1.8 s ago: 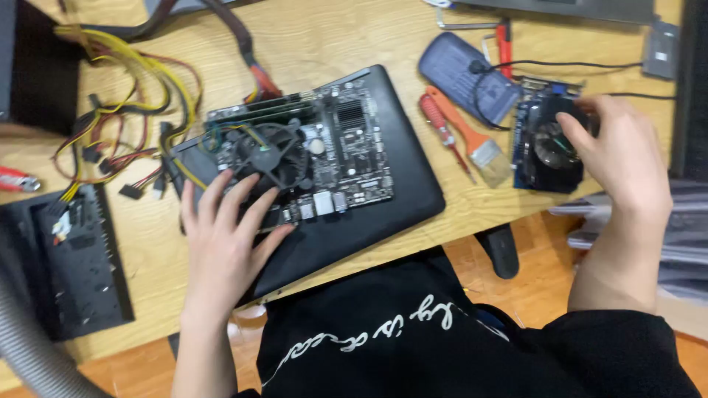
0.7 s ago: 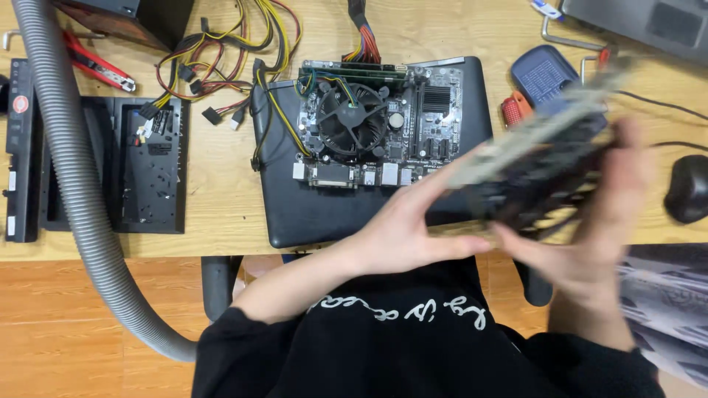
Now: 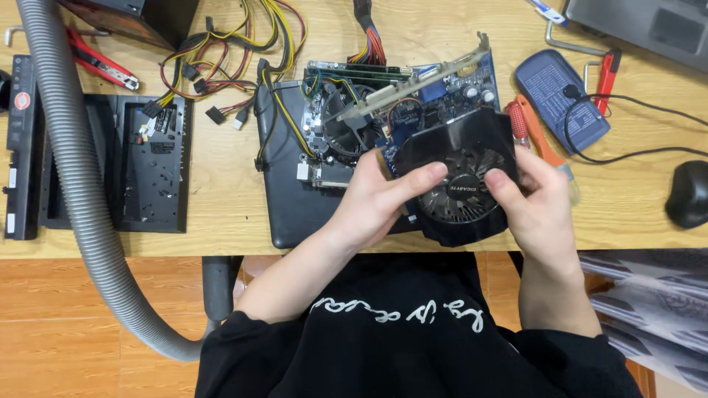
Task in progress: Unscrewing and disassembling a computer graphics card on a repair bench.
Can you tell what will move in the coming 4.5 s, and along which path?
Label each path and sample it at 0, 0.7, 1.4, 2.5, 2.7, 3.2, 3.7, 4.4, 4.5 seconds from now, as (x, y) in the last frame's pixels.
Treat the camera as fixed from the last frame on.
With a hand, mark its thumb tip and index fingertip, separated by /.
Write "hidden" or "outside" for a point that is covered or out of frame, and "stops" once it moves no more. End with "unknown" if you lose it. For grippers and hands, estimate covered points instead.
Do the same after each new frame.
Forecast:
blue graphics card with black fan: (442, 149) (433, 137) (425, 130) (428, 119) (426, 122) (434, 131) (439, 143) (467, 159) (574, 148)
left hand: (438, 169)/(446, 141) (420, 158)/(431, 136) (413, 152)/(422, 131) (414, 164)/(419, 130) (412, 166)/(419, 127) (415, 163)/(428, 139) (382, 140)/(417, 131) (405, 154)/(426, 144) (405, 169)/(433, 144)
right hand: (488, 173)/(483, 149) (474, 178)/(475, 150) (501, 172)/(509, 133) (457, 192)/(479, 141) (469, 209)/(480, 172) (480, 192)/(478, 169) (473, 183)/(496, 148) (519, 165)/(503, 157) (620, 143)/(591, 110)

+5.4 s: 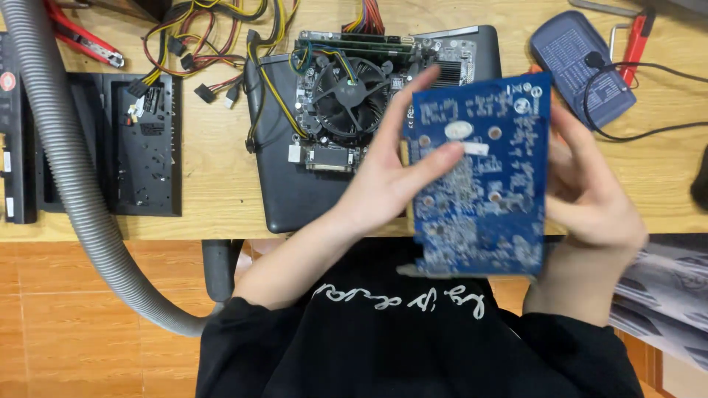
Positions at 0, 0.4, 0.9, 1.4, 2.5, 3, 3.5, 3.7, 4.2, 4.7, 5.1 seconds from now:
blue graphics card with black fan: (479, 177) (550, 136) (542, 97) (552, 102) (549, 108) (540, 136) (504, 112) (501, 106) (505, 49) (471, 34) (466, 133)
motherboard with CPU cooler: (376, 102) (376, 102) (376, 102) (376, 102) (376, 102) (376, 102) (370, 102) (367, 100) (359, 56) (357, 23) (360, 48)
left hand: (457, 153)/(442, 77) (332, 110)/(332, 59) (457, 383)/(495, 368) outside/(469, 386) outside/(426, 386) (266, 136)/(269, 132) (327, 127)/(298, 101) (317, 120)/(297, 96) (308, 81)/(294, 59) (290, 41)/(282, 13) (417, 219)/(372, 131)
right hand: (519, 200)/(543, 100) (555, 132)/(545, 102) (558, 96)/(558, 74) (566, 96)/(568, 69) (582, 87)/(568, 74) (566, 101)/(517, 85) (531, 86)/(511, 73) (531, 78)/(506, 67) (535, 17)/(512, 6) outside (520, 128)/(491, 100)

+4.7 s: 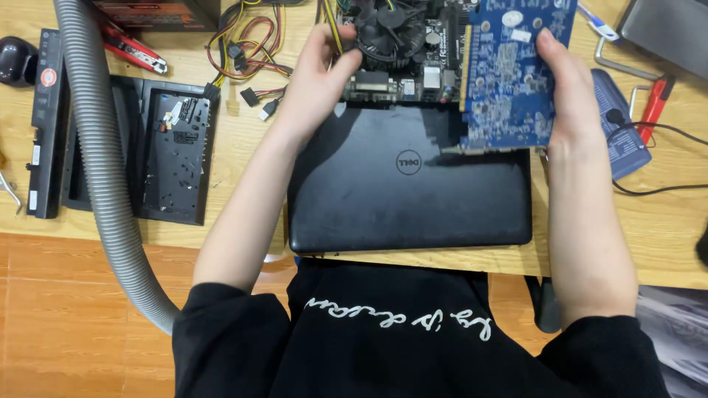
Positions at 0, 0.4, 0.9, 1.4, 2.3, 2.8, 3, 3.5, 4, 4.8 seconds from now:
blue graphics card with black fan: (513, 69) (511, 142) (462, 144) (446, 149) (439, 150) (439, 150) (439, 150) (439, 150) (439, 150) (454, 177)
motherboard with CPU cooler: (415, 46) (431, 54) stops
red-handled screwdriver: hidden hidden (578, 152) (555, 133) (566, 135) (563, 138) (563, 137) (567, 134) (558, 171) (558, 171)
left hand: (355, 54)/(351, 32) (458, 216)/(429, 125) (448, 206)/(446, 114) (423, 199)/(443, 123) (382, 145)/(374, 107) (328, 146)/(297, 97) (328, 139)/(303, 95) (334, 143)/(317, 106) (340, 124)/(330, 90) (314, 145)/(307, 119)
right hand: (549, 37)/(527, 33) (559, 144)/(529, 124) (482, 197)/(471, 175) (543, 154)/(559, 143) (566, 168)/(575, 160) (564, 165)/(568, 160) (564, 167)/(568, 158) (569, 152)/(576, 144) (543, 150)/(545, 136) (482, 218)/(473, 130)

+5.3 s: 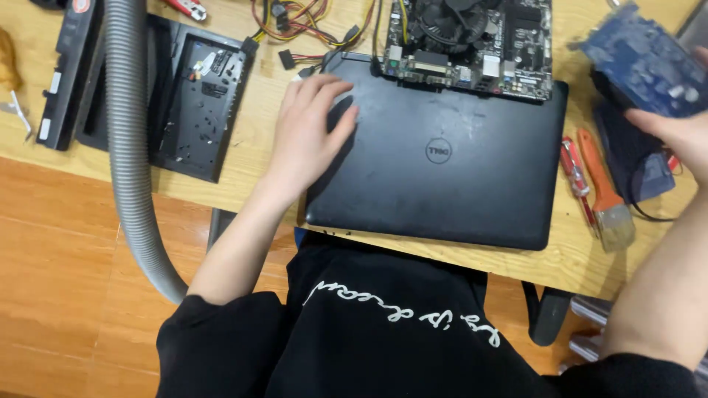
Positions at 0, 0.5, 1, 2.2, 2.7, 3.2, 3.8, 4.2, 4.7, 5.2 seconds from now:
blue graphics card with black fan: (647, 64) (627, 69) stops
black Dell laptop: (438, 150) (438, 150) (427, 158) (409, 214) (421, 216) (429, 213) (439, 192) (442, 189) (424, 207) (424, 207)
black hinged screw tray: (166, 97) (166, 97) (166, 97) (166, 97) (166, 97) (166, 97) (160, 109) (217, 79) (499, 73) (673, 165)
red-handled screwdriver: (577, 179) (577, 179) (577, 179) (577, 179) (577, 179) (577, 179) (577, 179) (577, 179) (604, 137) hidden
gray corrugated hose: (129, 166) (129, 166) (129, 166) (51, 260) (29, 247) (9, 235) stops
left hand: (349, 111)/(342, 80) (414, 94)/(423, 47) (414, 88)/(413, 50) (42, 143)/(17, 141) unknown
right hand: (632, 120)/(686, 62) (567, 160)/(589, 130) (425, 250)/(417, 202) (447, 264)/(438, 239) (453, 255)/(445, 236) (459, 248)/(452, 233) (466, 237)/(461, 217) (484, 231)/(481, 212) (598, 167)/(606, 161) outside

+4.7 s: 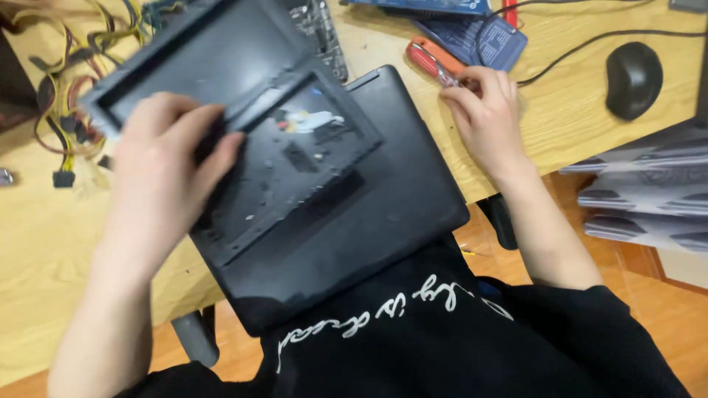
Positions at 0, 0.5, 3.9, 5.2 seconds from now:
black Dell laptop: (337, 210) (337, 210) (337, 210) (132, 368)
black hinged screw tray: (238, 122) (414, 123) (505, 120) (505, 120)
red-handled screwdriver: (440, 73) hidden (418, 124) (418, 124)
left hand: (236, 143)/(217, 114) (422, 135)/(426, 103) outside outside
right hand: (446, 106)/(447, 97) (606, 112)/(651, 82) unknown

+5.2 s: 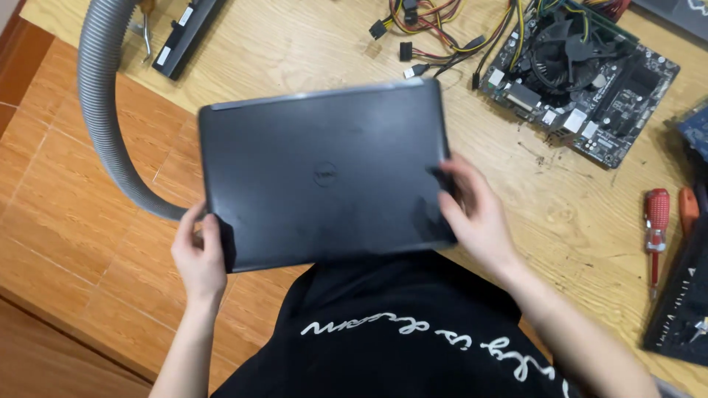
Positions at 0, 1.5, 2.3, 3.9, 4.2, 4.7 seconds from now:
motherboard with CPU cooler: (581, 83) (581, 83) (612, 66) (604, 132) (592, 150) (561, 184)
black Dell laptop: (325, 174) (269, 92) (321, 79) (369, 33) stops
bundle of multicolored power cables: (437, 28) (437, 28) (437, 28) (437, 28) (457, 17) outside
left hand: (220, 217)/(213, 201) (212, 192)/(210, 159) (226, 154)/(212, 139) (481, 33)/(485, 20) unknown
right hand: (444, 197)/(444, 165) (242, 78)/(212, 36) (579, 124)/(626, 80) (585, 198)/(611, 174) (581, 212)/(607, 190) (610, 49)/(643, 28)

